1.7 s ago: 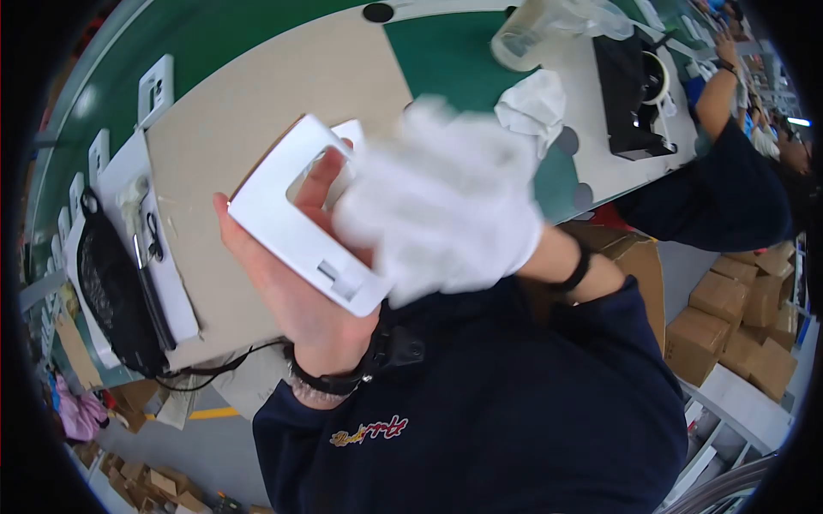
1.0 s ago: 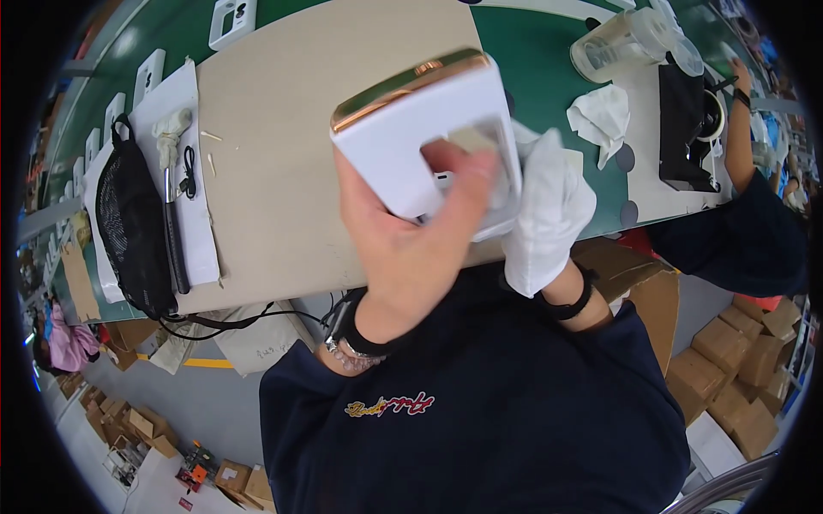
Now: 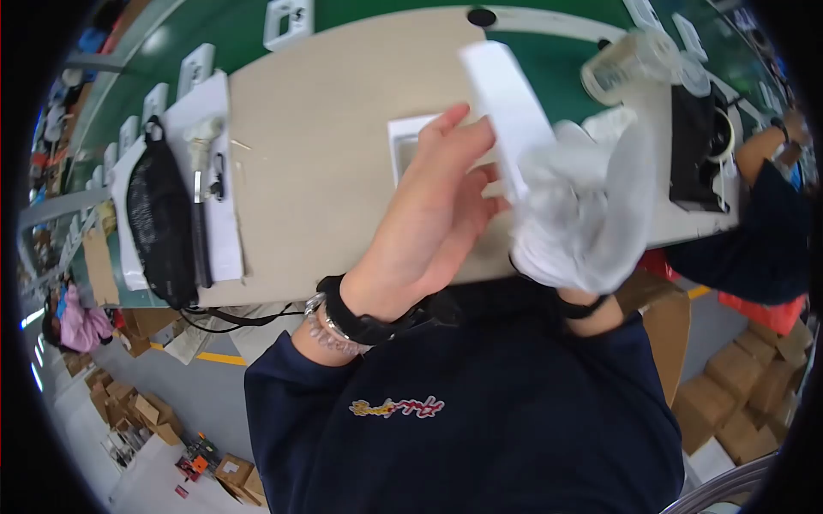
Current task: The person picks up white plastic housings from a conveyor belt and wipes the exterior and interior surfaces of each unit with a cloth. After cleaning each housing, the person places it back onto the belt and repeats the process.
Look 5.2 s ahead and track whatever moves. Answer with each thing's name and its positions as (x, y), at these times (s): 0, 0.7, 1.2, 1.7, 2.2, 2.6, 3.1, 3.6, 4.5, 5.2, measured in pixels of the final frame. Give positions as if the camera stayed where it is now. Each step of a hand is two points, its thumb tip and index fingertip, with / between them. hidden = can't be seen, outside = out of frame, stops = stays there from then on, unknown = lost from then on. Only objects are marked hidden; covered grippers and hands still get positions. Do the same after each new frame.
white plastic housing with gold trim: (509, 118) outside outside stops
white plastic housing with gold trim: (289, 22) (289, 22) outside (449, 224) (442, 238) (386, 169) (407, 169) (430, 177) (478, 216) (433, 179)
white wiping cloth: (572, 206) (648, 197) (648, 197) (500, 182) (490, 177) (482, 194) (543, 248) (441, 273) (543, 142) (514, 242)
left hand: (493, 111)/(515, 122) outside outside (462, 218)/(458, 201) (386, 183)/(440, 235) (305, 147)/(371, 182) (332, 150)/(381, 173) (355, 201)/(455, 153) (403, 154)/(509, 152) (363, 149)/(416, 130)
right hand: (501, 192)/(553, 102) (668, 188)/(670, 144) (675, 189)/(656, 145) (464, 196)/(458, 143) (443, 181)/(423, 129) (447, 200)/(466, 133) (446, 275)/(432, 224) (437, 273)/(439, 239) (533, 145)/(522, 116) (462, 234)/(458, 210)

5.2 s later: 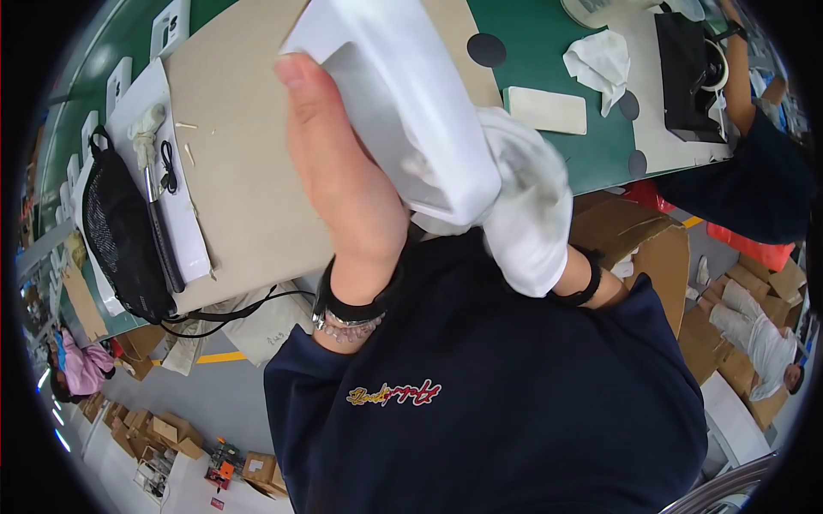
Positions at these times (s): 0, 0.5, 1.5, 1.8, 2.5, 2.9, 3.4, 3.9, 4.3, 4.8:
white plastic housing with gold trim: (399, 109) (451, 84) outside stops
white plastic housing with gold trim: (152, 39) (152, 39) outside outside (404, 94) (380, 93) (418, 111) (432, 133) (415, 132) (443, 139)
white wiping cloth: (514, 173) (498, 193) (652, 93) (662, 67) (463, 92) (569, 225) (533, 157) (503, 126) (508, 125) (519, 151)
left hand: (296, 77)/(368, 51) (421, 76)/(394, 11) outside outside (360, 95)/(361, 73) (322, 123)/(301, 120) (419, 160)/(378, 137) (414, 145)/(418, 80) (402, 151)/(398, 114) (423, 149)/(447, 105)
right hand: (446, 173)/(437, 141) (485, 173)/(482, 173) (646, 88)/(635, 83) (689, 75)/(665, 50) (472, 155)/(442, 90) (536, 230)/(526, 188) (532, 105)/(523, 42) (522, 162)/(499, 138) (533, 157)/(501, 80) (464, 141)/(458, 45)

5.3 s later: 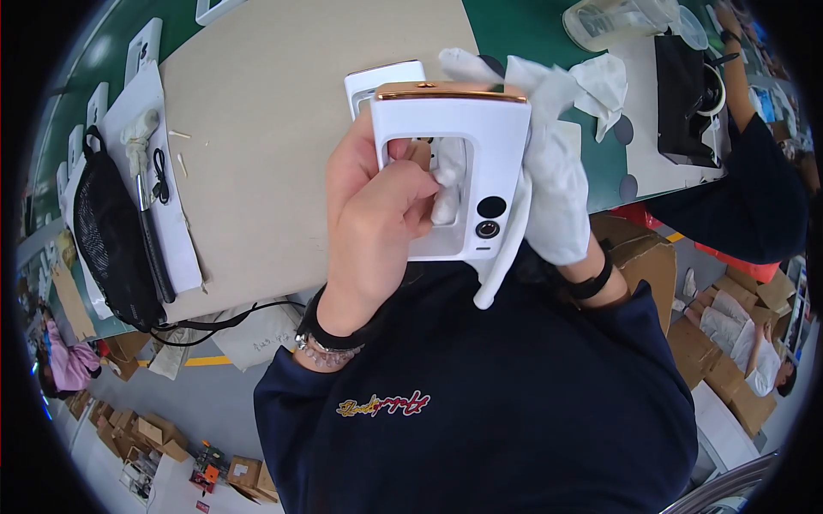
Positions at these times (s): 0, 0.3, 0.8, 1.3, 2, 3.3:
white plastic housing with gold trim: (450, 171) (427, 143) (498, 167) outside outside outside
white plastic housing with gold trim: outside outside outside outside outside (460, 190)
white wiping cloth: (527, 167) (498, 261) (640, 218) (651, 191) (655, 186) (537, 139)
left hand: (423, 182)/(436, 141) (420, 142)/(437, 101) (406, 91)/(541, 101) outside outside (439, 191)/(457, 193)
right hand: (530, 122)/(468, 103) (546, 199)/(487, 162) (674, 186)/(624, 150) (676, 178)/(649, 126) (700, 162)/(676, 130) (490, 141)/(471, 68)

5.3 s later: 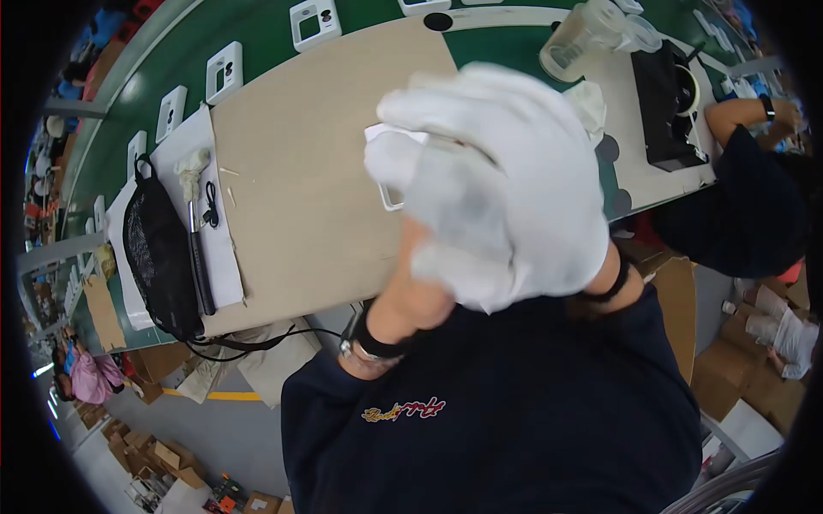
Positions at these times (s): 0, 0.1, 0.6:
white plastic housing with gold trim: (444, 206) (466, 218) (379, 158)
white wiping cloth: (463, 212) (512, 153) (452, 234)
left hand: (379, 188)/(471, 146) (435, 216)/(493, 169) (301, 121)/(386, 88)
right hand: (484, 239)/(452, 189) (479, 186)/(460, 123) (465, 240)/(431, 201)

